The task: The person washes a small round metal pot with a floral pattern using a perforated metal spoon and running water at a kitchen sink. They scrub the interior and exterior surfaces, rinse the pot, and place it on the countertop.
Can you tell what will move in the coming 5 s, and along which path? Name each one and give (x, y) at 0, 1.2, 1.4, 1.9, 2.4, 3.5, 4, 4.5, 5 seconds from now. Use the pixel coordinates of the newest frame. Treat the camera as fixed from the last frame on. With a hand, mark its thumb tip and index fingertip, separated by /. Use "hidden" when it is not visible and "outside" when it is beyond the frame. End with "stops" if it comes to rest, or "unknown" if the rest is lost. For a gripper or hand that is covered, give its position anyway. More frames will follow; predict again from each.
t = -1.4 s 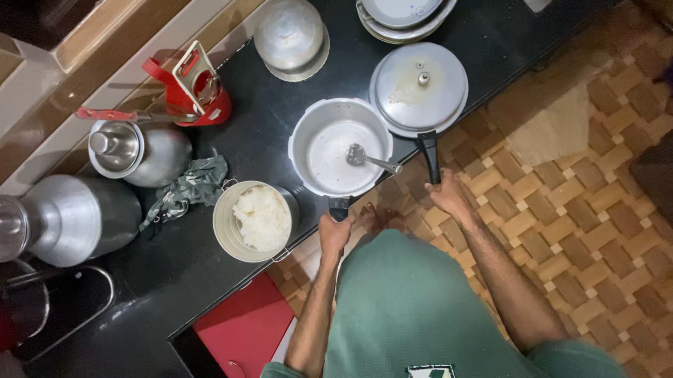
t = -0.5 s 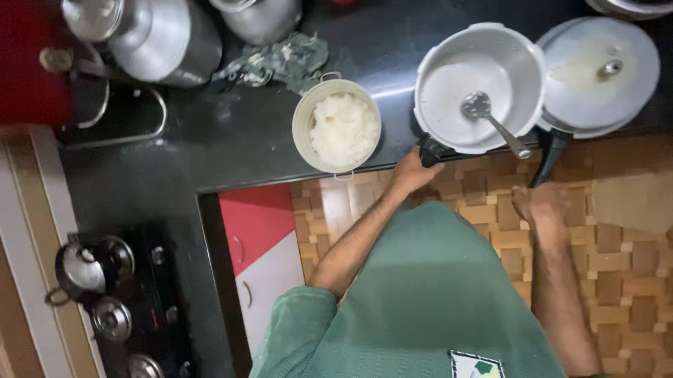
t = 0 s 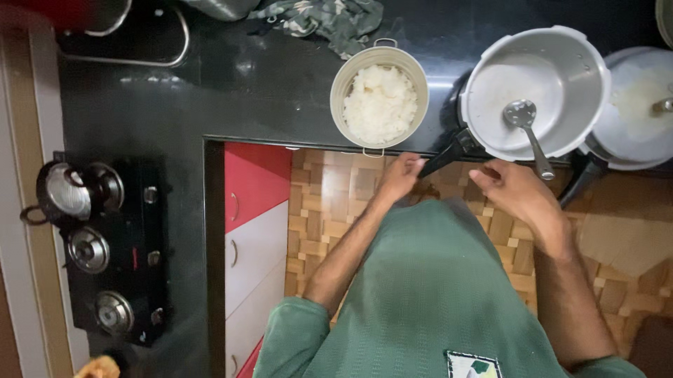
aluminium pressure cooker body: (534, 97) (506, 80) (506, 80) (506, 80) (506, 80) (567, 78) (585, 77) (530, 110) (600, 90)
pressure cooker lid with black handle: (637, 108) (637, 108) (637, 108) (637, 108) (637, 108) (654, 93) outside (638, 60) (646, 50)
steel pot of cooked rice: (380, 98) (342, 95) (327, 93) (286, 87) (273, 79) (319, 78) stops
left hand: (420, 163)/(415, 159) (337, 151)/(341, 149) (328, 150)/(333, 148) (302, 136)/(303, 133) (290, 131)/(290, 128) (487, 141)/(483, 120) (498, 139)/(498, 121) (526, 133)/(521, 115) (550, 129)/(546, 111)
right hand: (475, 176)/(490, 170) (365, 133)/(365, 128) (356, 126)/(354, 123) (331, 119)/(328, 94) (383, 117)/(379, 97) (636, 158)/(666, 161) outside (661, 166)/(647, 169) (649, 145)/(635, 149)

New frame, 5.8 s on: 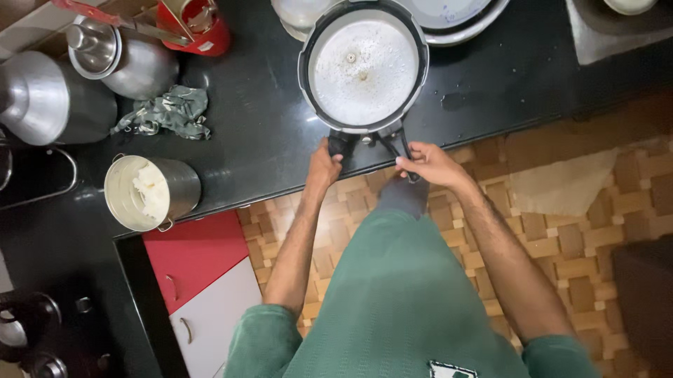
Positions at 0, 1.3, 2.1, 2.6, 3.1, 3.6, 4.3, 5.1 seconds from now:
aluminium pressure cooker body: (360, 100) (348, 111) (323, 96) stops
pressure cooker lid with black handle: (364, 67) (275, 111) stops
small round metal pot with floral pattern: (447, 11) (429, 15) (493, 79) (473, 100) (472, 100) (471, 103) (486, 89) (450, 86)
left hand: (338, 155)/(331, 140) (318, 149)/(300, 127) (446, 111)/(442, 107) (432, 138)/(430, 129) (431, 136)/(422, 128) (435, 132)/(426, 127) (439, 121)/(428, 108) (402, 113)/(407, 117)
right hand: (398, 161)/(398, 157) (470, 21)/(475, 9) (532, 103)/(539, 78) (505, 109)/(517, 81) (484, 112)/(494, 88) (468, 112)/(480, 87) (524, 93)/(522, 77) (473, 91)/(485, 49)

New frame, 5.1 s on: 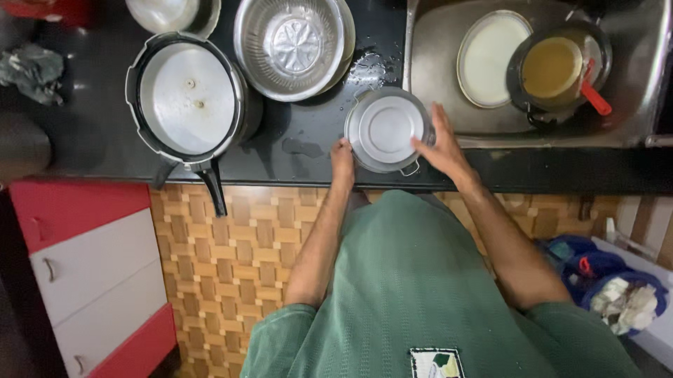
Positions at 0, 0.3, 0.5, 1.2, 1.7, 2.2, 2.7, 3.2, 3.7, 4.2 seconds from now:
small round metal pot with floral pattern: (388, 129) (387, 126) (390, 120) (404, 124) (405, 129) (387, 134) (379, 136) (389, 145) (385, 147) (389, 151)
left hand: (345, 135)/(352, 139) (359, 132)/(345, 134) (369, 133)/(344, 128) (376, 145)/(366, 144) (373, 145)/(364, 143) (316, 142)/(353, 133) (340, 148)/(340, 141) (344, 142)/(347, 142) (341, 145)/(342, 148) (351, 154)/(346, 149)
right hand: (410, 141)/(433, 101) (411, 117)/(421, 102) (417, 118)/(425, 104) (431, 117)/(440, 99) (428, 119)/(444, 98) (408, 177)/(404, 179) (434, 160)/(421, 141) (431, 136)/(435, 121) (427, 133)/(431, 122) (428, 139)/(427, 132)

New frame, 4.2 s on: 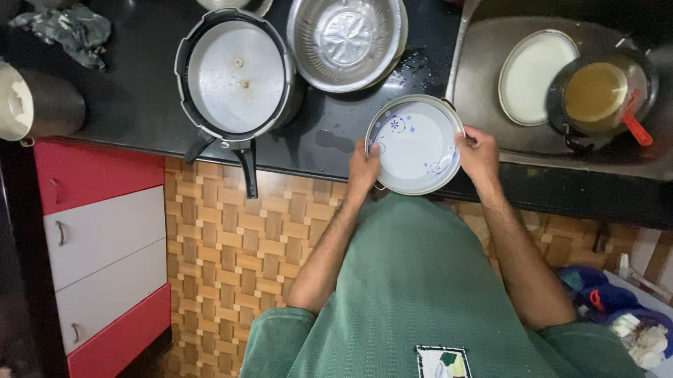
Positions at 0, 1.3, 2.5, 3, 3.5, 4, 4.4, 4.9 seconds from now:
small round metal pot with floral pattern: (414, 145) (417, 141) (416, 144) (411, 140) (409, 139) (416, 131) (430, 125) (430, 125)
perforated metal spoon: hidden hidden (640, 133) (672, 118) outside outside (472, 113) (515, 86)
left hand: (375, 144)/(370, 139) (368, 144)/(365, 138) (399, 147)/(390, 125) (403, 145)/(395, 123) (402, 144)/(395, 123) (417, 147)/(411, 125) (484, 146)/(481, 145) (463, 156)/(463, 147)
right hand: (457, 136)/(457, 129) (456, 152)/(463, 139) (609, 130)/(601, 123) (636, 119)/(634, 116) outside (592, 157)/(586, 153) (496, 190)/(488, 188) (514, 114)/(518, 92)

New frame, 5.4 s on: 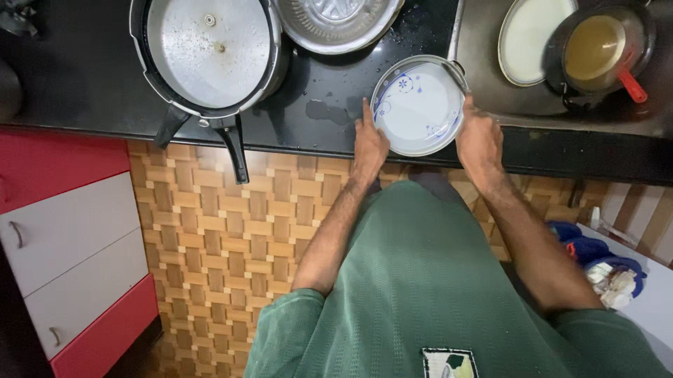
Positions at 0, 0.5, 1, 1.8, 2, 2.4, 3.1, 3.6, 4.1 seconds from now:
small round metal pot with floral pattern: (420, 106) (420, 106) (422, 111) (427, 111) (429, 117) (443, 120) (441, 123) (441, 110) (442, 118)
perforated metal spoon: (463, 89) (463, 91) (468, 94) (475, 94) (473, 101) (461, 91) (509, 128) (491, 142) (517, 126)
left hand: (379, 131)/(360, 99) (382, 132)/(368, 99) (401, 153)/(373, 103) (410, 152)/(374, 100) (436, 145)/(417, 86) (421, 90)/(428, 78) (412, 106)/(428, 75) (409, 97)/(419, 73) (417, 83)/(425, 71)
right hand: (466, 111)/(470, 95) (462, 120)/(469, 93) (471, 110)/(467, 100) (474, 114)/(471, 100) (470, 116)/(468, 107) (465, 108)/(470, 86) (463, 100)/(463, 92) (444, 137)/(442, 124) (481, 90)/(480, 83)

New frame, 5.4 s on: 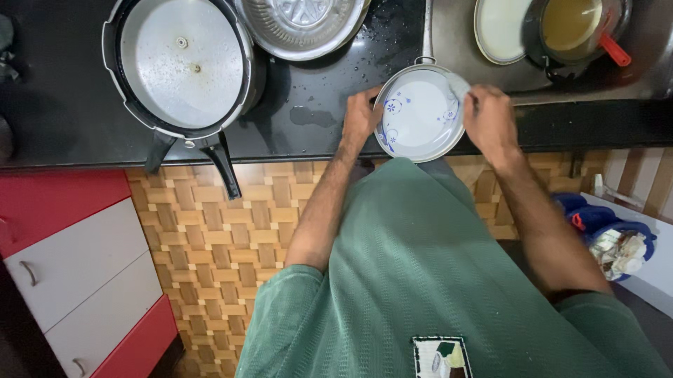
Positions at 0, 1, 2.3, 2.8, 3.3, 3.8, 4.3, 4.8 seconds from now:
small round metal pot with floral pattern: (422, 113) (415, 108) (421, 121) (423, 119) (419, 120) (416, 118) (409, 119) (404, 119)
perforated metal spoon: (468, 99) (444, 78) (495, 105) (497, 108) (496, 111) (496, 99) (492, 105) (447, 81)
left hand: (377, 104)/(384, 86) (376, 99)/(376, 85) (390, 95)/(389, 83) (391, 108)/(391, 86) (400, 77)/(400, 86) (392, 89)/(387, 92) (381, 85)/(380, 95) (375, 94)/(373, 90)
right hand: (467, 96)/(468, 92) (441, 82)/(437, 74) (443, 90)/(440, 83) (443, 89)/(442, 82) (439, 87)/(441, 83) (439, 90)/(438, 91) (440, 75)/(441, 70) (443, 79)/(451, 76)

